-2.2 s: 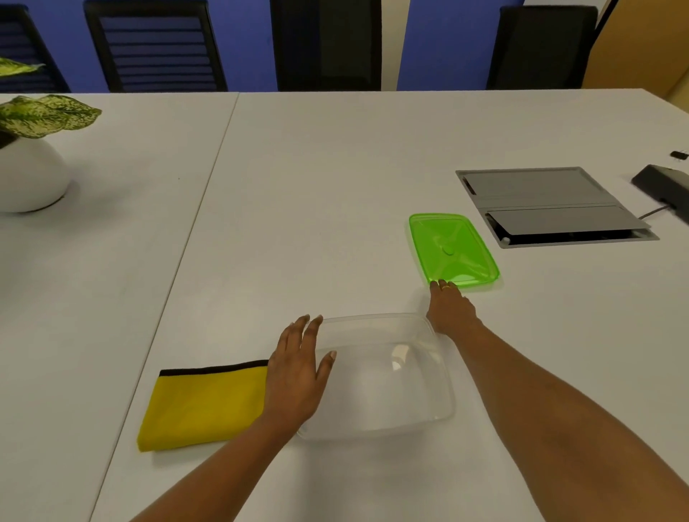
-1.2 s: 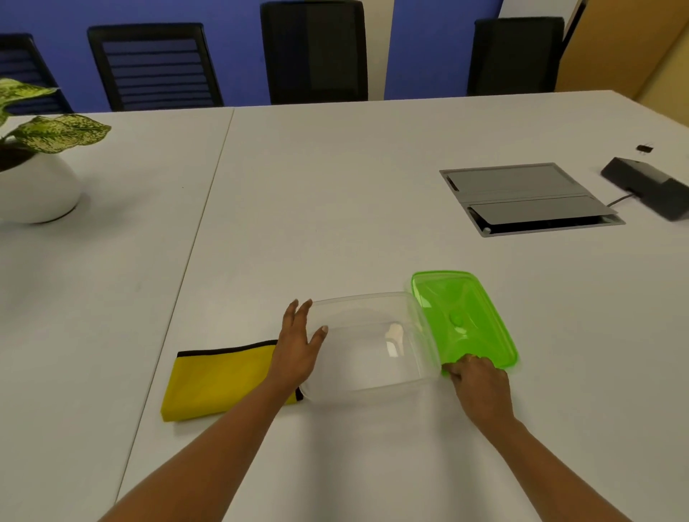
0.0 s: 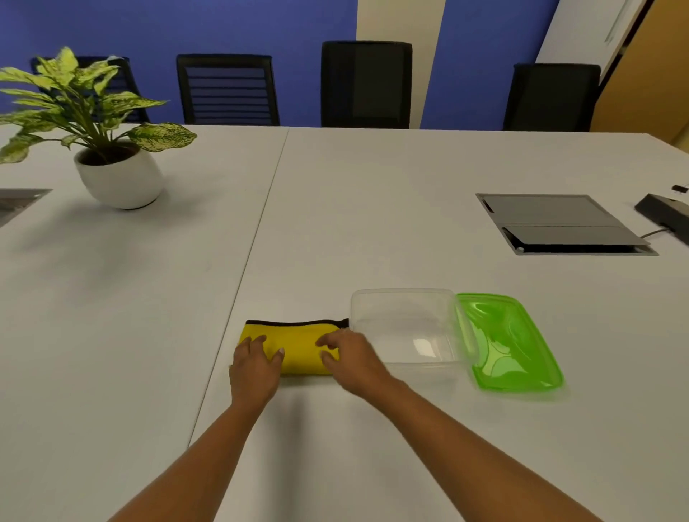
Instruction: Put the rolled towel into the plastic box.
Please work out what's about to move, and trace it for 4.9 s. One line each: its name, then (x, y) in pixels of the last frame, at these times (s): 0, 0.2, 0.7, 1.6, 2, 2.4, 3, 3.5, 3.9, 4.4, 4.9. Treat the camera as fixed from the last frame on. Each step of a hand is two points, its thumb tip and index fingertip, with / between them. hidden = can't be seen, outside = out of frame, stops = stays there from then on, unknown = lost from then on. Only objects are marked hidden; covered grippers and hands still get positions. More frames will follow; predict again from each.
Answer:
transparent plastic box: (411, 332) (411, 332) (411, 332) (411, 332) (411, 332) (411, 332) (411, 332) (411, 332) (390, 344) (386, 347) (384, 347)
yellow towel with black trim: (295, 348) (296, 346) (293, 350) (274, 358) (269, 366) (277, 329) (407, 314) (415, 327) (391, 342) (388, 355) (383, 356)
left hand: (279, 349)/(260, 336) (263, 348)/(242, 338) (242, 361)/(234, 360) (228, 355)/(215, 367) (228, 362)/(200, 365) (234, 317)/(221, 323) (364, 313)/(346, 274) (372, 327)/(359, 292) (348, 342)/(342, 302) (346, 341)/(356, 305) (341, 338)/(351, 323)
right hand: (320, 349)/(316, 338) (305, 370)/(309, 342) (294, 378)/(307, 342) (300, 354)/(320, 349) (290, 359)/(321, 359) (310, 319)/(320, 317) (448, 305)/(461, 297) (449, 315)/(463, 300) (433, 332)/(442, 319) (433, 335)/(429, 335) (419, 348)/(408, 329)

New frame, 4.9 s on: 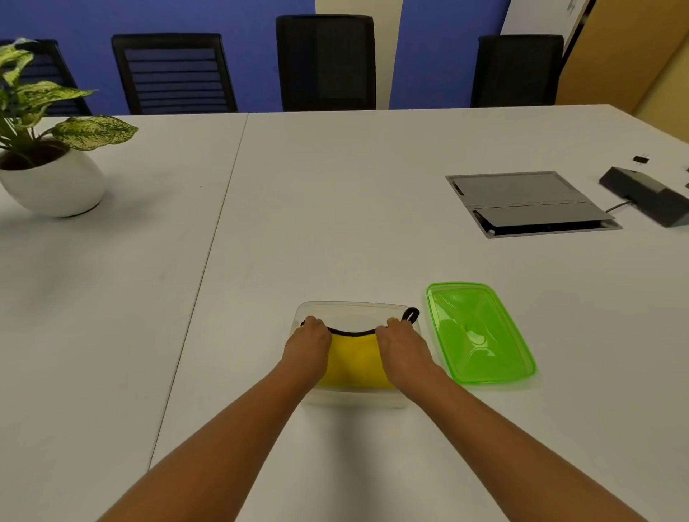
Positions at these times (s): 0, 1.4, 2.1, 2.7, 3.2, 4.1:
left hand: (309, 347)/(319, 329) (342, 373)/(327, 343) (321, 365)/(323, 334) (312, 355)/(312, 338) (315, 361)/(318, 330) (336, 356)/(337, 320)
right hand: (391, 352)/(379, 331) (345, 378)/(353, 366) (363, 373)/(355, 361) (365, 378)/(386, 329) (369, 375)/(364, 324) (366, 374)/(338, 338)

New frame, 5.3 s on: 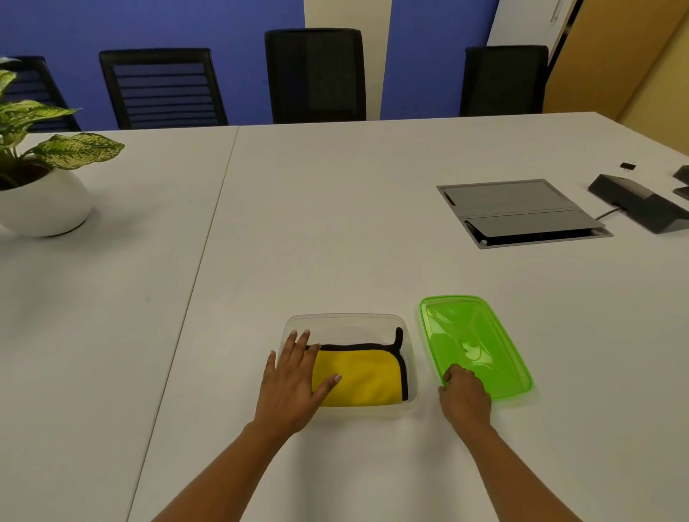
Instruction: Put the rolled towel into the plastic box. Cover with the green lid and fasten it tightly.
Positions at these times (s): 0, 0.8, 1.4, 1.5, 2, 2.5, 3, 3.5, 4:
green plastic lid: (474, 347) (394, 273) (349, 318) (345, 321) (349, 356) (348, 353) (348, 352) (347, 354) (347, 359)
left hand: (335, 371)/(319, 339) (309, 336)/(292, 308) (275, 296)/(278, 286) (275, 303)/(277, 297) (287, 339)/(281, 331) (289, 335)/(279, 329) (286, 329)/(283, 327) (293, 343)/(278, 352) (286, 347)/(271, 349)
right hand: (443, 385)/(448, 379) (422, 291)/(425, 281) (408, 265)/(417, 259) (411, 282)/(412, 273) (412, 339)/(417, 330) (405, 330)/(412, 326) (405, 328)/(406, 334) (409, 332)/(410, 361) (409, 382)/(414, 376)

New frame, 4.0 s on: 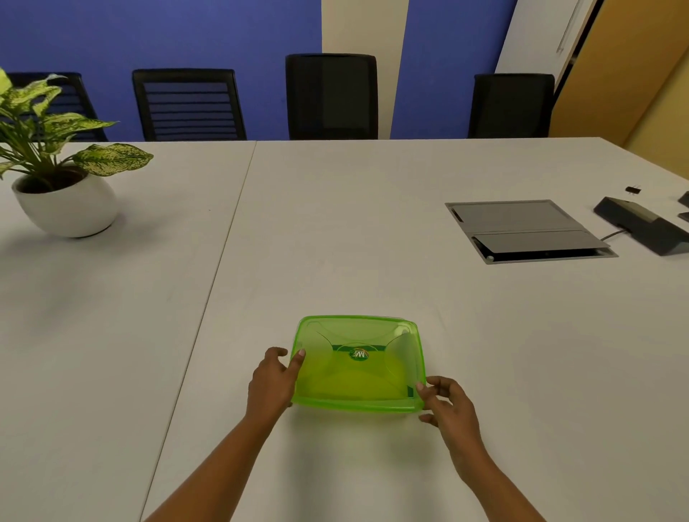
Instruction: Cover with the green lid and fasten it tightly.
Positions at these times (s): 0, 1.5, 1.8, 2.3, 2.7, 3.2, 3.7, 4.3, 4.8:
transparent plastic box: (358, 372) (354, 359) (353, 358) (354, 356) (353, 354) (353, 357) (354, 361) (357, 368) (358, 367)
yellow towel with black trim: (356, 376) (353, 366) (352, 365) (352, 363) (351, 361) (351, 364) (352, 367) (355, 377) (356, 377)
green plastic lid: (358, 361) (354, 346) (353, 345) (353, 343) (352, 342) (351, 345) (354, 350) (358, 357) (357, 356)
left hand: (301, 347)/(285, 349) (298, 380)/(290, 385) (298, 378)/(290, 384) (298, 375)/(288, 372) (299, 376)/(288, 374) (298, 383)/(286, 378) (297, 383)/(294, 369) (299, 388)/(297, 375) (300, 389)/(297, 376)
right hand: (417, 386)/(422, 380) (410, 372)/(411, 381) (411, 378)/(413, 377) (412, 373)/(416, 366) (409, 368)/(412, 369) (407, 371)/(407, 372) (410, 377)/(412, 380) (411, 316)/(414, 339) (409, 315)/(407, 341)

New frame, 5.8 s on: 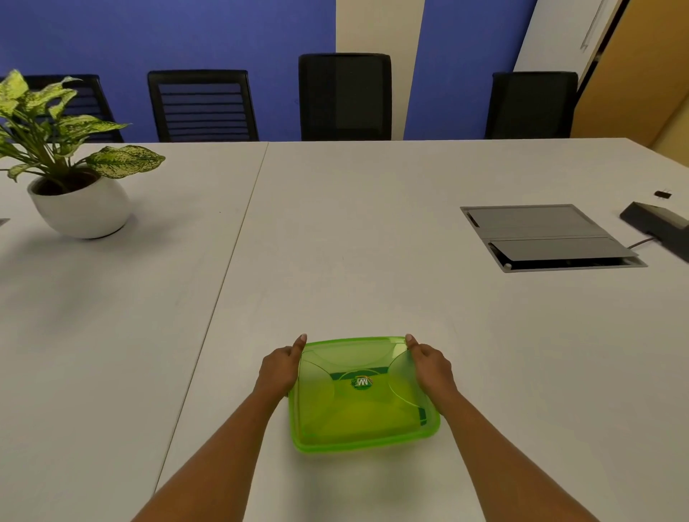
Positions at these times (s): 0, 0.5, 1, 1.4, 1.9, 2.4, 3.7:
transparent plastic box: (363, 400) (362, 400) (362, 393) (374, 403) (373, 405) (374, 402) (342, 355)
yellow towel with black trim: (363, 410) (362, 410) (359, 404) (361, 413) (360, 416) (361, 413) (342, 364)
green plastic lid: (363, 391) (362, 390) (362, 385) (375, 396) (374, 399) (375, 396) (342, 343)
left hand: (303, 332)/(296, 367) (302, 332)/(296, 368) (303, 337)/(299, 365) (318, 339)/(321, 366) (317, 340)/(320, 371) (316, 341)/(318, 375) (333, 343)/(315, 317)
right hand: (409, 334)/(413, 365) (410, 334)/(414, 364) (401, 341)/(404, 333) (331, 332)/(345, 335) (330, 332)/(347, 341) (330, 330)/(344, 339) (343, 344)/(354, 310)

